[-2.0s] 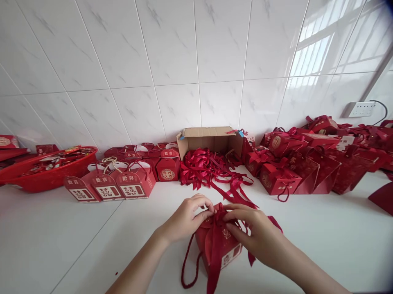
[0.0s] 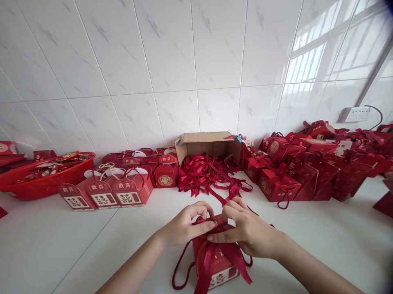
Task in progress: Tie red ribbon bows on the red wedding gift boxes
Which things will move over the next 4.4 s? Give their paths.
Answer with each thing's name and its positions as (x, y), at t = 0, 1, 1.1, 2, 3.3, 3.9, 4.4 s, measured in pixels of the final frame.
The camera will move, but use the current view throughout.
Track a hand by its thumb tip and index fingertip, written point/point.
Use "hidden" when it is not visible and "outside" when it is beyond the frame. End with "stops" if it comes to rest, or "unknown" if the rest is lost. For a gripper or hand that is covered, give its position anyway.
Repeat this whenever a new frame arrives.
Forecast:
red gift box with red cord handles: (216, 256) (217, 257) (217, 257) (216, 257) (213, 259) (209, 253) (205, 251)
left hand: (214, 224)/(202, 227) (222, 236)/(200, 228) (222, 240)/(201, 230) (221, 235)/(195, 225) (214, 229)/(211, 229) (213, 233)/(205, 228) (213, 236)/(191, 230)
right hand: (225, 230)/(206, 239) (236, 215)/(229, 222) (238, 214)/(230, 221) (235, 218)/(229, 223) (219, 231)/(221, 232) (218, 228)/(237, 235) (219, 224)/(236, 229)

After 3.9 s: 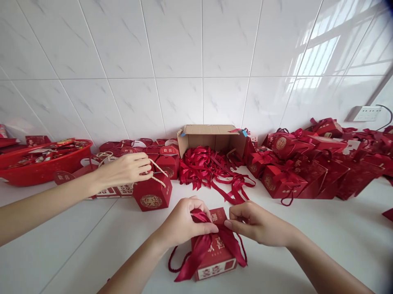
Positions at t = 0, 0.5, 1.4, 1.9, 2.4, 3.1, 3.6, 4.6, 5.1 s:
red gift box with red cord handles: (213, 248) (210, 246) (213, 245) (247, 193) (268, 150) (273, 150) stops
red satin ribbon: (215, 229) (215, 228) (206, 228) (247, 172) (273, 136) (275, 137) stops
red gift box with gold cord handles: (153, 192) (153, 192) (153, 192) (153, 192) (153, 192) (165, 178) (203, 188) (210, 202) (210, 205)
red satin ribbon: hidden hidden hidden hidden hidden hidden (227, 185) (245, 149) (231, 193)
left hand: (220, 229)/(210, 223) (219, 232)/(196, 225) (192, 185)/(202, 196) (189, 184)/(195, 193) (193, 188)/(197, 200) (171, 184)/(166, 177) (192, 199)/(199, 187) (202, 205)/(203, 204) (205, 207)/(204, 206)
right hand: (226, 224)/(245, 232) (226, 220)/(244, 226) (214, 228)/(205, 230) (249, 170)/(248, 174) (272, 138)/(275, 141) (238, 149)/(235, 144) (226, 187)/(230, 187) (248, 150)/(256, 161) (234, 192)/(247, 189)

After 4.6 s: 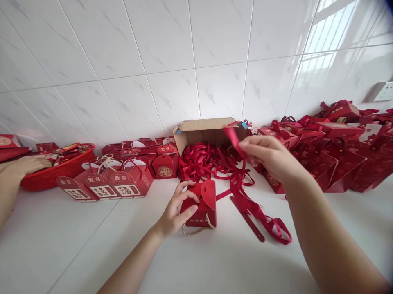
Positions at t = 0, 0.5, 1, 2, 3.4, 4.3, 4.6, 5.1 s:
red gift box with gold cord handles: (200, 206) (200, 209) (203, 210) (202, 209) (206, 209) (208, 210) (208, 208) (201, 207)
red satin ribbon: (236, 145) (225, 194) (225, 197) (222, 190) (198, 186) (193, 192) (193, 184) (200, 187)
left hand: (196, 206)/(198, 205) (199, 208)/(199, 207) (197, 200)/(202, 197) (202, 188)/(202, 192) (188, 190)/(189, 186) (189, 189)/(190, 191) (156, 180)/(156, 179) (191, 190)/(189, 191)
right hand: (240, 147)/(249, 158) (228, 192)/(241, 189) (230, 195)/(241, 194) (221, 189)/(224, 188) (199, 186)/(208, 196) (197, 188)/(204, 200) (216, 176)/(213, 178) (221, 199)/(216, 190)

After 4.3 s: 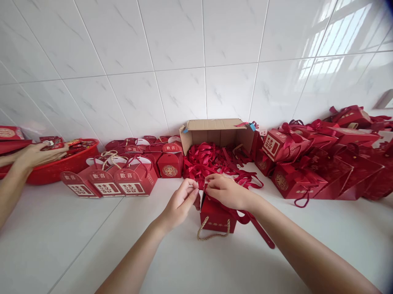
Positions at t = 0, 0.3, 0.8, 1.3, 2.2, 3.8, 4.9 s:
red gift box with gold cord handles: (218, 212) (218, 210) (210, 209) stops
red satin ribbon: (203, 193) (200, 185) (209, 188) (210, 190) (212, 190) (210, 184) (212, 190)
left hand: (198, 189)/(199, 192) (163, 179)/(163, 178) (200, 191)/(197, 192) (190, 189)/(179, 196) (186, 206)/(178, 217) (164, 170)/(161, 177) (185, 132)/(178, 130)
right hand: (207, 189)/(213, 202) (226, 178)/(223, 180) (231, 201)/(225, 192) (237, 195)/(252, 193) (239, 198)/(244, 213) (252, 175)/(259, 177) (234, 128)/(233, 138)

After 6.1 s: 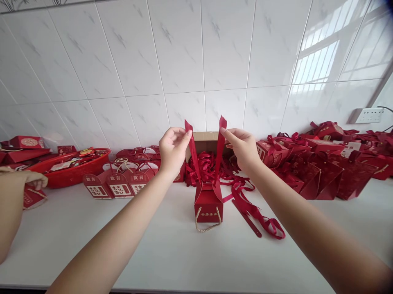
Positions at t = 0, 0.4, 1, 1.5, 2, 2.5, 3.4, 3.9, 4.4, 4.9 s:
red satin ribbon: (208, 181) (208, 167) (204, 163) (208, 164) (210, 192) (210, 192) (210, 197) (217, 193) (208, 197) (210, 193)
left hand: (192, 132)/(187, 135) (209, 145)/(201, 147) (201, 155)/(199, 151) (187, 158)/(186, 154) (175, 196)/(176, 197) (203, 192)/(198, 191) (199, 197)/(192, 201) (209, 186)/(213, 169) (208, 194)/(208, 173) (201, 187)/(206, 177)
right hand: (222, 129)/(221, 137) (210, 145)/(208, 148) (215, 160)/(207, 164) (230, 159)/(234, 170) (245, 186)/(244, 186) (216, 189)/(226, 195) (231, 194)/(238, 204) (223, 189)/(223, 191) (210, 198)/(211, 201) (215, 190)/(216, 198)

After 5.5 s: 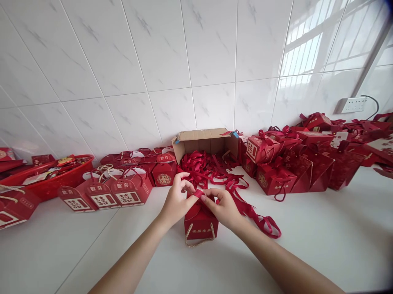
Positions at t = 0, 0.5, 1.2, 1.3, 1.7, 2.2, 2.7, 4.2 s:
red gift box with gold cord handles: (201, 219) (211, 216) (207, 219) (208, 220) (209, 219) (209, 222) (208, 220) (205, 227)
red satin ribbon: (200, 195) (203, 196) (202, 196) (203, 194) (204, 194) (203, 198) (204, 197) (205, 208)
left hand: (198, 192)/(191, 176) (196, 199)/(193, 208) (205, 187)/(202, 201) (209, 181)/(214, 186) (201, 196)/(201, 197) (203, 201)/(202, 201) (199, 198)/(200, 201) (198, 205)/(201, 208)
right hand: (200, 196)/(198, 200) (208, 195)/(206, 190) (205, 202)/(200, 199) (203, 202)/(207, 204) (207, 195)/(215, 202) (208, 197)/(204, 198) (205, 199)/(204, 203) (214, 202)/(201, 188)

